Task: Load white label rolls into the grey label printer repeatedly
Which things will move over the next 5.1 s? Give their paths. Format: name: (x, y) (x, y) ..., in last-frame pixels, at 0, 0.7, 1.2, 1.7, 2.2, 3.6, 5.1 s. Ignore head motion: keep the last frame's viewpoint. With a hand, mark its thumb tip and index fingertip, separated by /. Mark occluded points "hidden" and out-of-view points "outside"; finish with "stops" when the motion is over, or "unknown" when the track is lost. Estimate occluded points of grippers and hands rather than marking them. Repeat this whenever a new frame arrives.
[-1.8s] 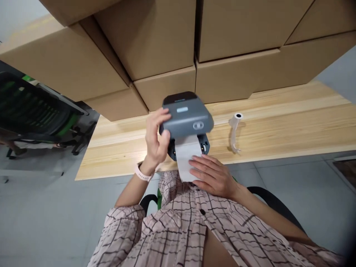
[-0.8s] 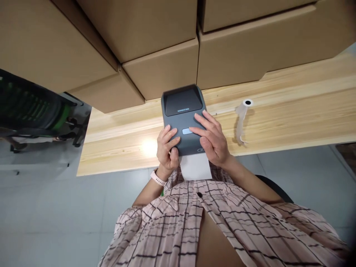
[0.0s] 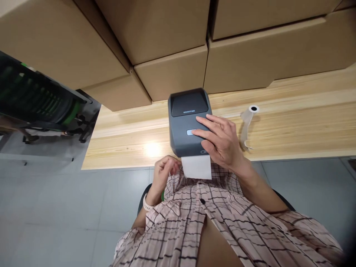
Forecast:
grey label printer: (190, 124) (191, 123) (187, 102) (186, 97) (190, 94) (185, 98) (189, 95)
large white label roll: (196, 167) (196, 167) (196, 167) (196, 167) (187, 118) (220, 103) (220, 103)
small white label roll: (250, 113) (250, 113) (250, 113) (250, 113) (250, 113) (253, 112) (184, 124)
left hand: (174, 156)/(178, 166) (176, 154)/(167, 134) (167, 103)/(164, 95) (182, 121)/(170, 103) (176, 125)/(169, 103) (176, 125)/(169, 103) (180, 123)/(170, 104)
right hand: (198, 139)/(190, 133) (221, 151)/(215, 128) (210, 76)/(220, 25) (195, 54)/(203, 15) (185, 127)/(179, 111) (256, 116)/(250, 104) (192, 146)/(183, 143)

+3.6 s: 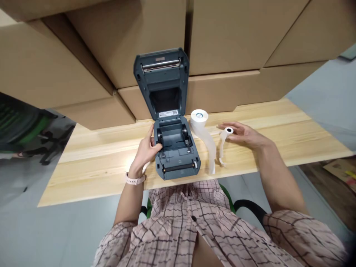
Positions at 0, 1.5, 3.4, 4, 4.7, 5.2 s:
grey label printer: (170, 119) (173, 117) (174, 141) (175, 148) (175, 145) (176, 145)
small white label roll: (227, 133) (171, 147) (173, 155) (173, 155) (185, 180) (176, 145)
left hand: (162, 144)/(155, 123) (165, 143)/(155, 124) (146, 124)/(154, 119) (168, 166)/(172, 152) (177, 182)/(186, 181) (164, 181)/(138, 162)
right hand: (230, 135)/(224, 125) (178, 166)/(169, 165) (208, 115)/(179, 105) (189, 157)/(176, 142) (181, 163)/(174, 155) (199, 169)/(194, 132)

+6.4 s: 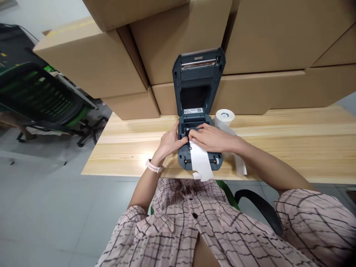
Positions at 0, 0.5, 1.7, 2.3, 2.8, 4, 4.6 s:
grey label printer: (196, 113) (197, 115) (196, 117) (195, 112) (196, 114) (198, 115) (199, 138)
large white label roll: (224, 120) (224, 120) (224, 117) (193, 135) (196, 134) (196, 135) (203, 180)
small white label roll: (196, 136) (268, 140) (251, 138) stops
left hand: (185, 138)/(179, 121) (181, 139)/(180, 119) (181, 139)/(179, 118) (181, 139)/(179, 119) (182, 137)/(176, 121) (199, 179)/(208, 172) (191, 157)/(177, 136)
right hand: (191, 139)/(194, 143) (266, 145)/(261, 126) (224, 124)/(214, 117) (192, 143)/(190, 130) (196, 169)/(188, 157) (250, 60)/(215, 66) (215, 158)/(211, 147)

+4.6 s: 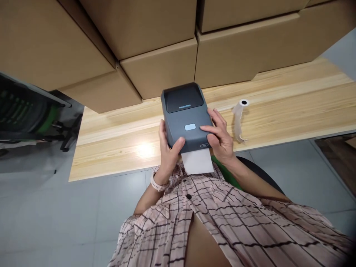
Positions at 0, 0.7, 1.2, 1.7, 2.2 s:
grey label printer: (187, 119) (186, 118) (187, 121) (187, 121) (187, 111)
left hand: (182, 140)/(163, 120) (185, 163)/(185, 172) (195, 165)/(190, 175) (176, 152)/(163, 134) (162, 138)/(158, 116)
right hand: (207, 136)/(200, 126) (208, 134)/(209, 109) (204, 136)/(197, 124) (203, 137)/(198, 123) (220, 122)/(220, 84)

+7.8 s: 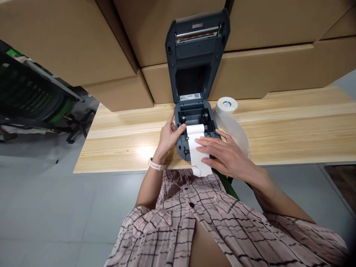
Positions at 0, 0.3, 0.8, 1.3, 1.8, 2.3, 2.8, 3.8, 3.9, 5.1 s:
grey label printer: (194, 100) (194, 101) (194, 100) (196, 111) (198, 127) (198, 128) (198, 129) (203, 119) (202, 112) (194, 101)
small white label roll: (195, 131) (196, 131) (197, 130) (204, 167) (204, 167) (204, 167) (204, 167) (202, 134) (202, 134) (273, 123)
left hand: (186, 124)/(176, 110) (187, 123)/(176, 111) (185, 125)/(175, 112) (173, 141)/(162, 124) (194, 139)/(174, 119) (182, 155)/(178, 147) (211, 162)/(207, 169) (169, 131)/(172, 115) (171, 116)/(169, 102) (181, 129)/(177, 108)
right hand: (201, 160)/(196, 151) (202, 159)/(196, 151) (210, 157)/(201, 150) unknown

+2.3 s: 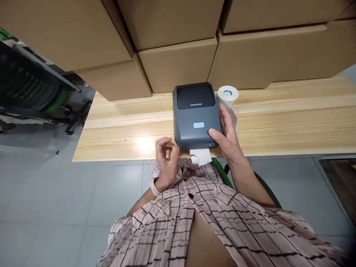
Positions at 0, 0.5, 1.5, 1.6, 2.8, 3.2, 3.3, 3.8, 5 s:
grey label printer: (196, 117) (196, 117) (200, 105) (200, 97) (193, 89) stops
large white label roll: (228, 97) (228, 97) (228, 97) (228, 97) (228, 97) (228, 97) (228, 97) (227, 98) (188, 112)
small white label roll: (201, 156) (200, 156) (198, 120) (198, 120) (273, 109) (251, 110) (247, 111) (241, 112) (241, 112)
left hand: (178, 143)/(176, 137) (207, 151)/(204, 158) (166, 119)/(169, 102) (168, 103)/(167, 89) (179, 119)/(175, 96) unknown
right hand: (209, 129)/(221, 102) (209, 127)/(212, 105) (237, 119)/(229, 76) (236, 84)/(235, 21) (274, 116)/(283, 94) (247, 113)/(247, 104) (244, 114)/(243, 105) (232, 107)/(225, 86) (182, 123)/(182, 110)

